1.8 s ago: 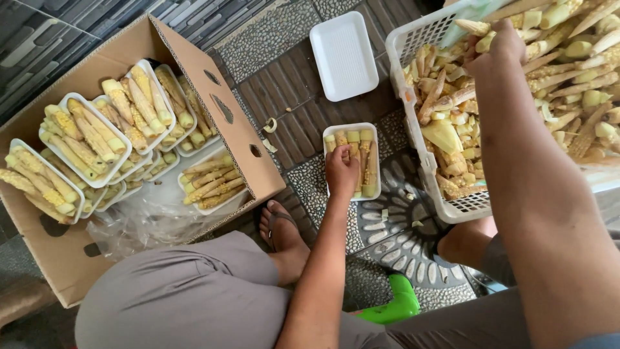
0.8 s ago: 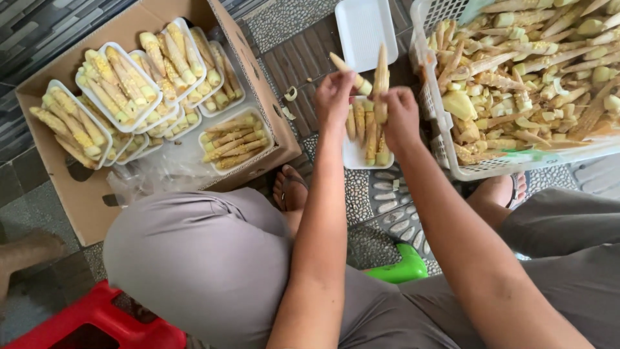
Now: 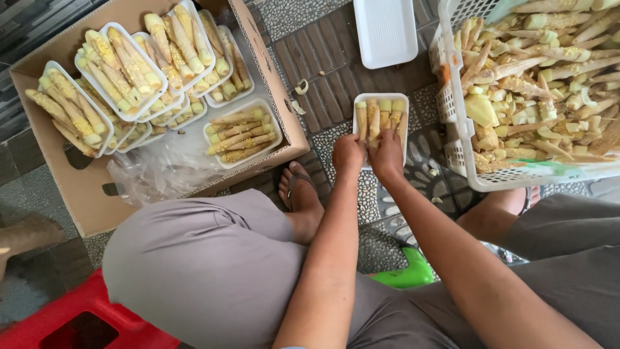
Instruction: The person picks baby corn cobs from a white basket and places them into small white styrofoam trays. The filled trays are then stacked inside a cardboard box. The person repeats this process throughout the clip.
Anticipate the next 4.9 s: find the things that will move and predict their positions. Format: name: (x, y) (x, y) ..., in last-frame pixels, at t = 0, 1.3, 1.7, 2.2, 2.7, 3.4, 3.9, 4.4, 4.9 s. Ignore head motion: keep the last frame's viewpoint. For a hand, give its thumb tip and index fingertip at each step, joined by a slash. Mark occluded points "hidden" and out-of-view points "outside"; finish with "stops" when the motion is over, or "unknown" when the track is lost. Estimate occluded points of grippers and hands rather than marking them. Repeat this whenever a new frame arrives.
white styrofoam tray: (381, 128) (382, 129) (381, 130) (384, 119) (366, 67) (275, 73) (163, 43) (166, 38) (170, 40)
baby corn cob: (373, 122) (153, 42) stops
baby corn cob: (400, 127) (184, 29) stops
left hand: (366, 142)/(362, 140) (355, 146)/(356, 139) (354, 149)/(356, 140) (356, 139)/(357, 130) (328, 102)/(328, 83) (236, 118)/(235, 105) (144, 85)/(138, 75) (148, 76)/(147, 70) (148, 74)/(163, 84)
right hand: (367, 146)/(380, 138) (403, 143)/(405, 139) (403, 143)/(405, 138) (411, 133)/(411, 128) (399, 82)/(402, 76) (318, 92)/(316, 91) (314, 118)/(309, 108) (310, 123)/(308, 113) (311, 122)/(307, 115)

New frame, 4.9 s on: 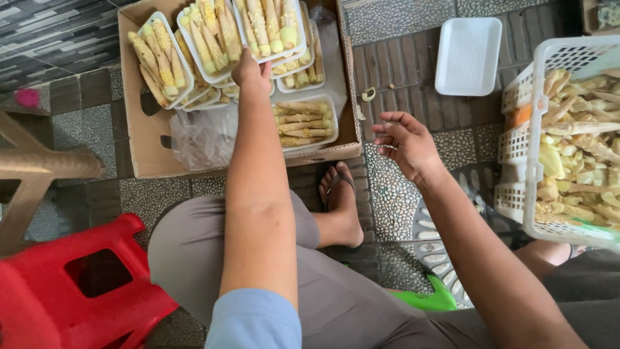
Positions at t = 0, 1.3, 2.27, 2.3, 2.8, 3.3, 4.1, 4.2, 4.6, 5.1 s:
white styrofoam tray: (468, 56) (464, 57) (462, 55) (461, 55) (461, 56) (458, 41) (435, 167) stops
left hand: (243, 46)/(249, 59) (442, 86)/(432, 74) (435, 90)/(428, 87) (435, 90)/(427, 87) (430, 89)/(425, 91) (438, 71)/(432, 71) (395, 158)/(396, 154) (393, 160)/(395, 159) (392, 161)/(395, 161) (398, 162)/(400, 157)
right hand: (385, 126)/(382, 118) (461, 121)/(457, 113) (459, 118)/(455, 113) (459, 117)/(455, 112) (461, 114)/(457, 109) (470, 109)/(468, 103) (545, 111)/(543, 103) stops

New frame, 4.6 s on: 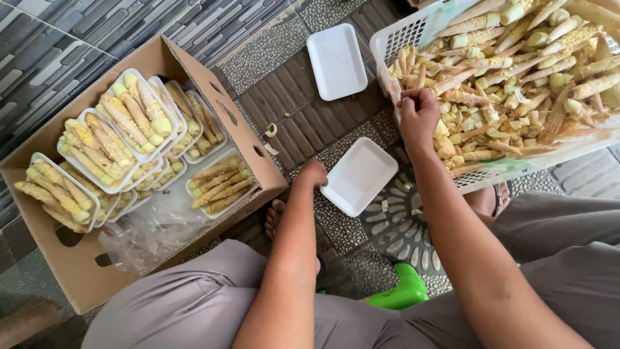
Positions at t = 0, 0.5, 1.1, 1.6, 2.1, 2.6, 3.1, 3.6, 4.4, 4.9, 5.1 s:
white styrofoam tray: (359, 176) (359, 177) (358, 176) (356, 175) (356, 175) (356, 175) (356, 175) (356, 175) (366, 172) (326, 161) (324, 161)
pair of short baby corn cobs: hidden hidden hidden hidden hidden hidden (583, 38) (597, 38) (375, 75) (331, 146) (314, 166)
left hand: (323, 182)/(325, 181) (326, 183)/(327, 176) (327, 183)/(326, 174) (343, 97)/(341, 98) (443, 100)/(444, 89) (437, 102)/(440, 90) (437, 101)/(441, 90) (440, 103)/(444, 90) (337, 169)/(336, 167) (303, 173)/(300, 173) (310, 159)/(307, 162)
right hand: (407, 97)/(402, 92) (408, 98)/(401, 93) (406, 97)/(400, 92) (497, 72)/(491, 67) (490, 86)/(494, 64) (534, 53)/(569, 30) (573, 51)/(582, 32) (601, 49)/(612, 37) (382, 97)/(385, 74) (339, 152)/(342, 143) (326, 168)/(323, 159)

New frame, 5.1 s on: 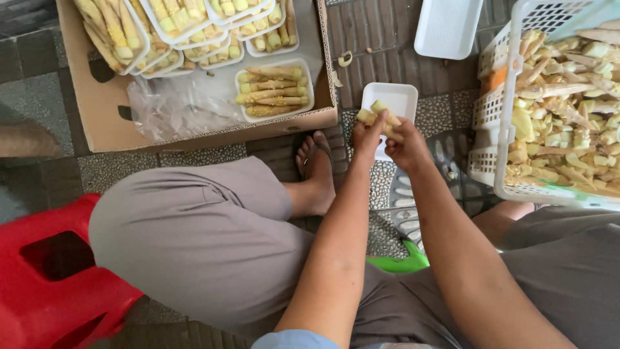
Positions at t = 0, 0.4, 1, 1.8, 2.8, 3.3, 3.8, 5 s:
pair of short baby corn cobs: (380, 120) (377, 127) (392, 128) (400, 108) (405, 101) (404, 111) stops
left hand: (386, 110)/(374, 114) (383, 113)/(372, 118) (396, 119)/(389, 118) (399, 112)/(390, 105) (406, 105)/(392, 89) (536, 89)/(549, 66) (597, 62)/(615, 47) (593, 81)/(588, 47)
right hand: (393, 127)/(392, 117) (447, 114)/(456, 104) (400, 129)/(403, 126) (402, 114)/(411, 117) (442, 77)/(445, 69) (614, 26)/(608, 20) outside outside

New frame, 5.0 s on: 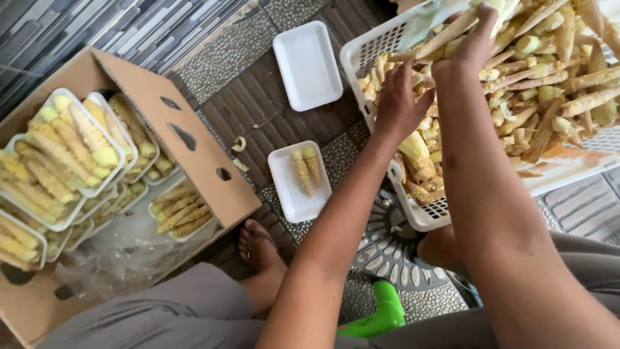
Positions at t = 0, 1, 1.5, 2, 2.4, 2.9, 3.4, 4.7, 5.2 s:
baby corn cob: (448, 35) (254, 186) (275, 184) (262, 176) (267, 158) (269, 163) (290, 174) (286, 182) (282, 183)
baby corn cob: (498, 12) (307, 142) (313, 155) (321, 187) (323, 189) (321, 191) (321, 189) (308, 186) (309, 184)
baby corn cob: hidden (304, 179) (290, 179) (275, 173) (279, 157) (279, 160) (280, 166) (276, 172) (275, 173)
left hand: (434, 88)/(414, 57) (261, 173)/(264, 169) (292, 177)/(288, 177) (281, 180)/(269, 178) (282, 162)/(271, 161) (284, 167)/(274, 166) (301, 182)/(290, 180) (299, 197)/(291, 190) (295, 189)/(286, 188)
right hand: (478, 6)/(464, 17) (299, 166)/(303, 155) (319, 169)/(321, 163) (323, 202)/(327, 195) (324, 206)/(332, 197) (322, 207)/(330, 201) (321, 207)/(329, 199) (311, 200)/(322, 189) (314, 203)/(323, 186)

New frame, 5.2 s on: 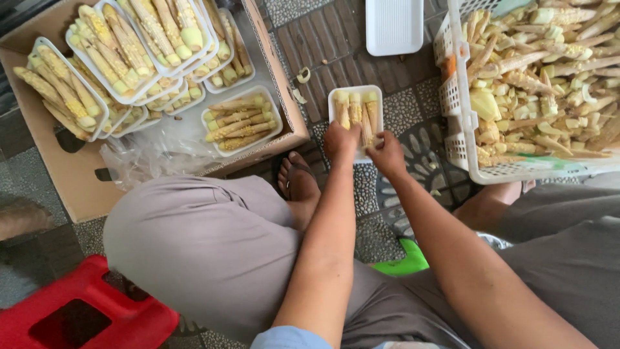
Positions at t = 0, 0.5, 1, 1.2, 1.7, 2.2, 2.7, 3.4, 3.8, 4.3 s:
baby corn cob: (345, 118) (350, 118) (354, 133) stops
left hand: (357, 127)/(344, 127) (352, 130)/(344, 126) (356, 141)/(347, 139) (356, 141)/(347, 138) (393, 92)/(391, 86) (505, 112)/(510, 103) (514, 111)/(518, 108) stops
right hand: (366, 149)/(377, 136) (385, 139)/(383, 135) (384, 144)/(382, 141) (384, 145)/(381, 142) (414, 88)/(406, 84) (563, 35)/(553, 36) (567, 16)/(562, 19) outside outside (619, 28)/outside

